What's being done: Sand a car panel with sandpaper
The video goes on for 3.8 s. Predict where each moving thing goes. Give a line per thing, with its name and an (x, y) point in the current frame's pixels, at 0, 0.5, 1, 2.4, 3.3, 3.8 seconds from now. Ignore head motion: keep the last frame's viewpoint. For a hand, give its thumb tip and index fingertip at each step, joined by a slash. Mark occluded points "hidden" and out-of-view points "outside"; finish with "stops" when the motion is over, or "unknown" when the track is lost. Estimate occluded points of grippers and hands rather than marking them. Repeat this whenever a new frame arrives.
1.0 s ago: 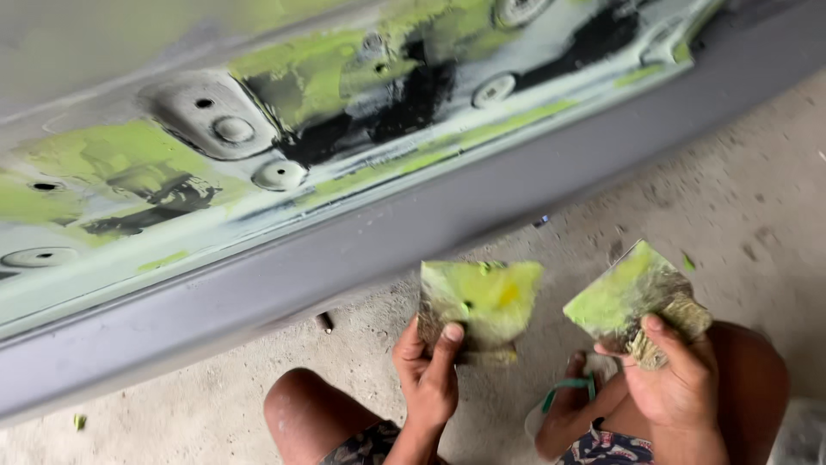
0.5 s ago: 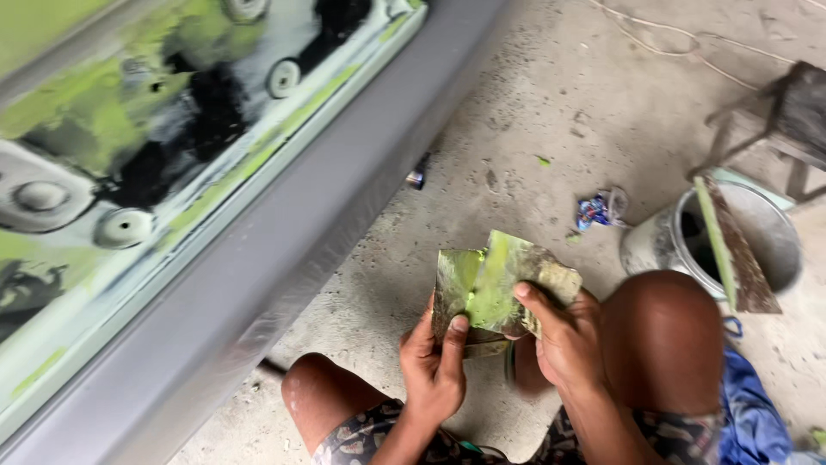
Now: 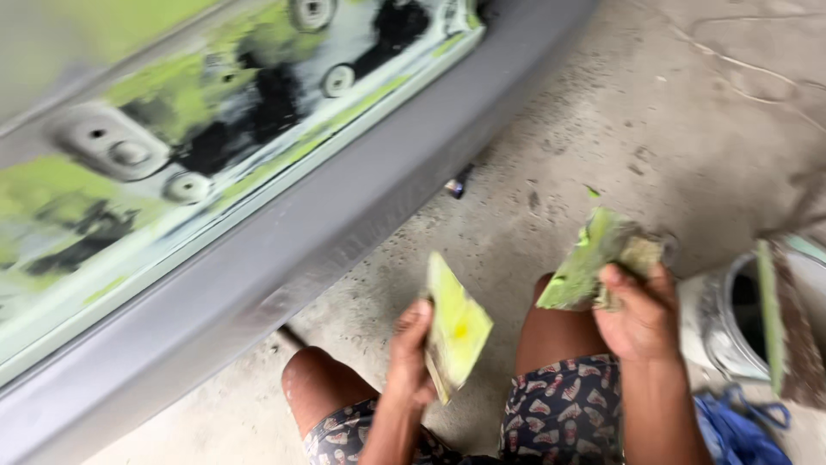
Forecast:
putty scraper with green and yellow filler: (454, 328) (448, 288) (431, 327) (450, 351) (446, 370) (441, 381)
green-stained putty scraper with crusted grip: (599, 262) (490, 323) (544, 268) (513, 274) (504, 344) (503, 349)
left hand: (434, 308)/(444, 310) (443, 323)/(455, 311) (403, 344)/(407, 346) (415, 361)/(421, 352) (422, 363)/(428, 361) (421, 373)/(430, 372)
right hand: (598, 274)/(602, 240) (504, 320)/(506, 308) (550, 281)/(552, 261) (534, 291)/(538, 280) (482, 351)/(481, 354) (493, 359)/(490, 372)

